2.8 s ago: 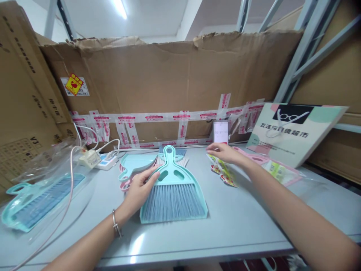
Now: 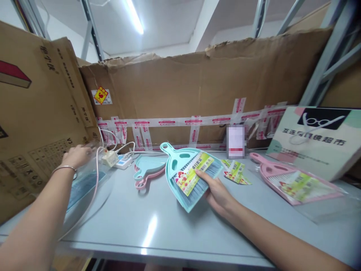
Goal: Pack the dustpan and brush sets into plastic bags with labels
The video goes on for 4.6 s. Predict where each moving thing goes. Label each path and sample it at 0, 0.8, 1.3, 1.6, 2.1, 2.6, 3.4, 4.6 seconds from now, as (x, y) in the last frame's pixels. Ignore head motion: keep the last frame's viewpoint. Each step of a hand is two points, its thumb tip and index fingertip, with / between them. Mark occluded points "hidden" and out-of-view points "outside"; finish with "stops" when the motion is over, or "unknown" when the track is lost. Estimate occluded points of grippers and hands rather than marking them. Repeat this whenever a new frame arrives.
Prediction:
teal dustpan and brush set: (189, 175) (253, 202) (209, 237) (197, 221) (196, 210) (200, 209) (193, 207) (190, 211)
yellow-green paper label: (193, 172) (265, 199) (216, 238) (200, 217) (201, 212) (204, 209) (196, 210) (183, 203)
clear plastic bag: hidden (161, 187) (168, 182) (177, 184) (170, 184) (171, 190) (176, 190) (183, 196)
right hand: (194, 169)/(193, 164) (256, 198)/(252, 185) (217, 223)/(207, 211) (203, 211)/(201, 199) (202, 207)/(204, 195) (205, 206)/(209, 194) (196, 210)/(201, 195) (214, 206)/(198, 191)

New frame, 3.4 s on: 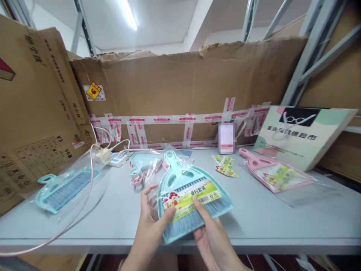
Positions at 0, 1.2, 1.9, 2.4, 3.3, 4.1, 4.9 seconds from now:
teal dustpan and brush set: (188, 197) (185, 202) (185, 200) (184, 201) (186, 204) (194, 201) (192, 206)
yellow-green paper label: (191, 199) (179, 195) (178, 193) (177, 195) (183, 194) (192, 195) (192, 202)
clear plastic bag: (172, 182) (178, 188) (182, 189) (182, 192) (186, 204) (195, 208) (192, 209)
left hand: (176, 203)/(158, 186) (163, 193)/(149, 178) (165, 194)/(153, 182) (166, 198)/(157, 188) (174, 205)/(158, 192) (170, 249)/(170, 216) (161, 232)/(170, 231)
right hand: (191, 198)/(195, 187) (207, 195)/(193, 183) (215, 201)/(200, 194) (211, 214)/(201, 201) (213, 210)/(217, 215) (224, 206)/(220, 193) (240, 238)/(227, 233)

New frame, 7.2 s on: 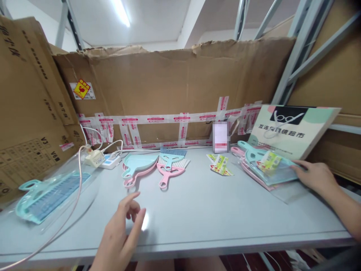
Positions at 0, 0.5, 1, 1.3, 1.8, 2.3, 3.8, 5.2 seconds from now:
teal dustpan: (139, 162) (140, 160) (177, 164) (187, 186) (181, 192) (179, 193) (177, 191) (180, 194)
teal hand brush: (172, 156) (172, 156) (172, 156) (172, 156) (172, 156) hidden (175, 182) (178, 177)
left hand: (140, 211)/(139, 195) (147, 164)/(146, 169) (151, 171)/(158, 171) (157, 179)/(167, 178) (168, 176)/(169, 166) (168, 178)/(172, 169) (163, 169)/(168, 168) (170, 173)/(174, 172)

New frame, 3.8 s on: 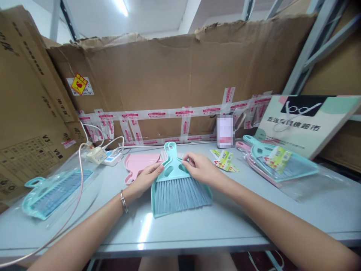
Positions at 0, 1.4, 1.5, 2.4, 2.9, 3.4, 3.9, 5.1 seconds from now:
teal dustpan: (179, 188) (182, 190) (184, 192) (187, 198) (186, 198) (186, 197) (180, 187) (163, 156)
teal hand brush: (177, 181) (179, 174) (179, 174) (180, 177) (181, 179) (182, 178) (178, 173) (157, 148)
yellow-green paper label: (224, 160) (224, 160) (224, 160) (224, 160) (224, 160) (224, 160) (222, 156) (169, 154)
left hand: (165, 166)/(170, 165) (171, 170)/(176, 169) (172, 172)/(176, 173) (172, 177)/(174, 179) (172, 178)/(175, 178) (172, 177)/(175, 177) (169, 168)/(171, 167) (165, 162)/(163, 152)
right hand: (183, 162)/(183, 165) (177, 162)/(175, 162) (175, 163)/(175, 169) (176, 166)/(177, 170) (175, 165)/(177, 171) (179, 161)/(180, 168) (226, 168)/(225, 166) (185, 155)/(192, 150)

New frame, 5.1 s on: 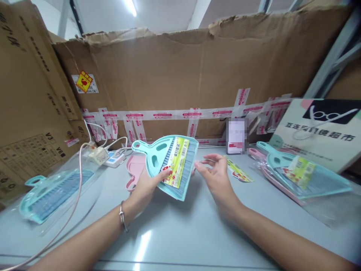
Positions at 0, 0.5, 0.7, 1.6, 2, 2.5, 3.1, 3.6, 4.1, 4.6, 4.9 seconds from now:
teal dustpan: (169, 164) (184, 165) (187, 162) (205, 147) (201, 152) (203, 209) (195, 197) (186, 190) (180, 193) (184, 206) (188, 215)
teal hand brush: (165, 160) (180, 160) (183, 158) (201, 143) (196, 147) (195, 203) (190, 187) (181, 180) (178, 183) (183, 195) (186, 205)
yellow-green paper label: (176, 162) (192, 162) (194, 159) (213, 146) (209, 149) (209, 204) (196, 208) (189, 204) (182, 210) (180, 210) (187, 220)
clear plastic bag: hidden hidden hidden (135, 167) (142, 167) (164, 167) (177, 175) (175, 171) (173, 178) (181, 199) (186, 214)
left hand: (171, 170)/(169, 157) (109, 156)/(112, 159) (61, 146)/(60, 143) (130, 189)/(144, 191) (146, 182)/(146, 175) (153, 179)/(154, 184) (173, 210)/(182, 199) (179, 208)/(168, 182) (168, 206)/(158, 178) (164, 202)/(160, 186) (169, 238)/(164, 200)
right hand: (194, 164)/(201, 157) (194, 162)/(193, 158) (196, 161)/(197, 157) (213, 150)/(214, 143) (210, 153)/(209, 147) (213, 199)/(210, 193) (201, 199)/(203, 186) (195, 197)/(199, 184) (206, 196)/(213, 188) (200, 197)/(195, 189) (209, 211)/(198, 201)

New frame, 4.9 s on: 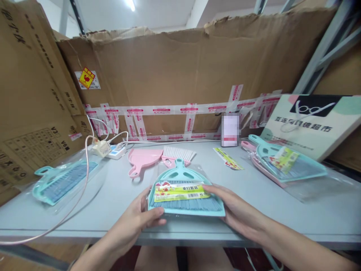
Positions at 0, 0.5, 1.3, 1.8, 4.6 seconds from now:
teal dustpan: (183, 192) (185, 187) (184, 197) (183, 193) (283, 158)
teal hand brush: (182, 184) (183, 179) (183, 187) (182, 185) (277, 152)
yellow-green paper label: (182, 192) (184, 184) (184, 198) (183, 196) (291, 162)
clear plastic bag: (182, 191) (185, 189) (186, 199) (185, 193) (286, 161)
pink dustpan: (144, 159) (144, 159) (144, 159) (144, 159) (147, 141)
left hand: (167, 207)/(163, 182) (167, 214)/(153, 183) (155, 221)/(168, 215) (158, 206)/(154, 218) (141, 151)/(148, 155)
right hand: (201, 188)/(193, 183) (210, 198)/(217, 188) (223, 231)/(217, 225) (215, 204)/(220, 209) (314, 150)/(326, 140)

